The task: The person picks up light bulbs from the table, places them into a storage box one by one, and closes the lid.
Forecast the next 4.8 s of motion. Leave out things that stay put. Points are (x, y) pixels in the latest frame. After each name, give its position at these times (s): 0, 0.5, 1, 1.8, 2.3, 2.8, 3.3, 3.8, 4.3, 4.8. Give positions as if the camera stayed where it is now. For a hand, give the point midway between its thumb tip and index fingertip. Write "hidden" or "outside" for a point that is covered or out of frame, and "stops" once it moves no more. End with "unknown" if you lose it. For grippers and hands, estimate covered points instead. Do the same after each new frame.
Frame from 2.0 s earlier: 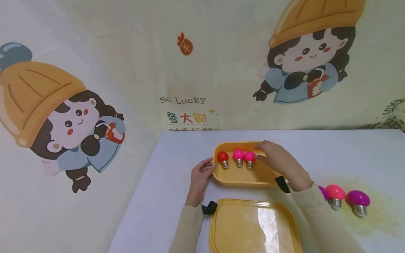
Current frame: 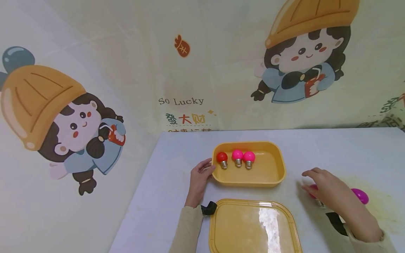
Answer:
purple light bulb: (315, 193) (315, 193) (316, 193) (311, 184) (302, 171) (284, 162) (270, 163) (257, 165) (248, 167) (245, 169)
right hand: (306, 186) (309, 191) (311, 194) (306, 184) (297, 170) (279, 162) (266, 163) (251, 166) (243, 167) (239, 169)

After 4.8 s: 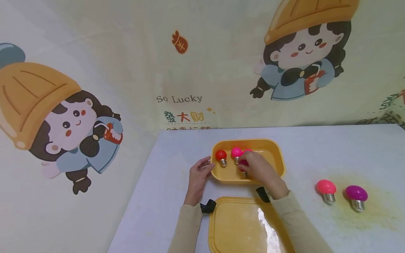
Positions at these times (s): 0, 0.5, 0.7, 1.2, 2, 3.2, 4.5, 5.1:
right hand: (239, 167) (235, 168) (235, 169) (235, 168) (248, 165) (282, 169) (315, 184) (321, 192)

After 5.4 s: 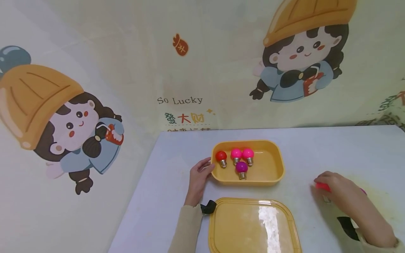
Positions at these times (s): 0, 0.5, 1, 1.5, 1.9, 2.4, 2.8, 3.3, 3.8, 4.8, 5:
coral pink light bulb: (324, 190) (317, 183) (303, 174) (290, 169) (279, 167) (269, 167) (262, 167) (259, 168) (257, 169) stops
right hand: (320, 190) (311, 183) (297, 175) (284, 168) (274, 166) (263, 167) (257, 167) (254, 167) (252, 168) (268, 168) (274, 168)

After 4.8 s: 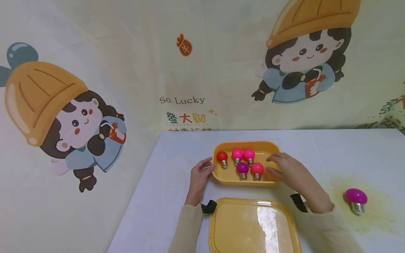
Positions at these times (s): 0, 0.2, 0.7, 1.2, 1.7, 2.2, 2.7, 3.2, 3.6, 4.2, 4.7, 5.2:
purple light bulb: (356, 200) (356, 200) (356, 200) (356, 200) (356, 200) (356, 200) (353, 195) (351, 190) (337, 182) (317, 174) (299, 169) (286, 164)
right hand: (269, 168) (275, 168) (300, 173) (320, 179) (336, 186) (349, 195) unknown

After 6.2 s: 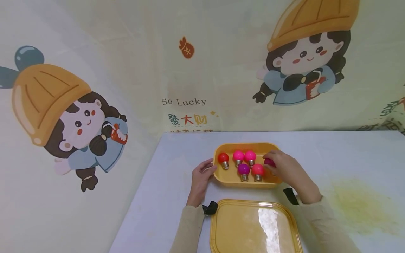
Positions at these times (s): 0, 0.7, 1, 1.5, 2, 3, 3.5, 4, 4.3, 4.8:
left hand: (215, 164) (215, 163) (215, 164) (215, 164) (215, 163) (211, 165) (210, 173) (209, 183) (211, 189) (213, 195)
right hand: (265, 166) (262, 167) (261, 168) (261, 166) (266, 164) (278, 171) (287, 180) (292, 190) (290, 194) (285, 205)

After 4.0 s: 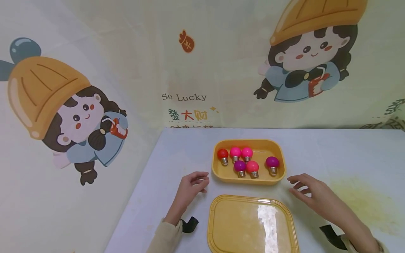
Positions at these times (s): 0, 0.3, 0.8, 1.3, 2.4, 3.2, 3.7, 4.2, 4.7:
yellow plastic box lid: (252, 228) (252, 228) (252, 228) (252, 228) (250, 225) (250, 219) (250, 214) (250, 207) (248, 197)
left hand: (208, 180) (210, 185) (212, 192) (214, 200) (213, 200) (212, 195) (211, 188) (211, 184) (208, 178)
right hand: (290, 188) (289, 192) (284, 203) (281, 206) (281, 206) (281, 199) (282, 195) (285, 189) (286, 184)

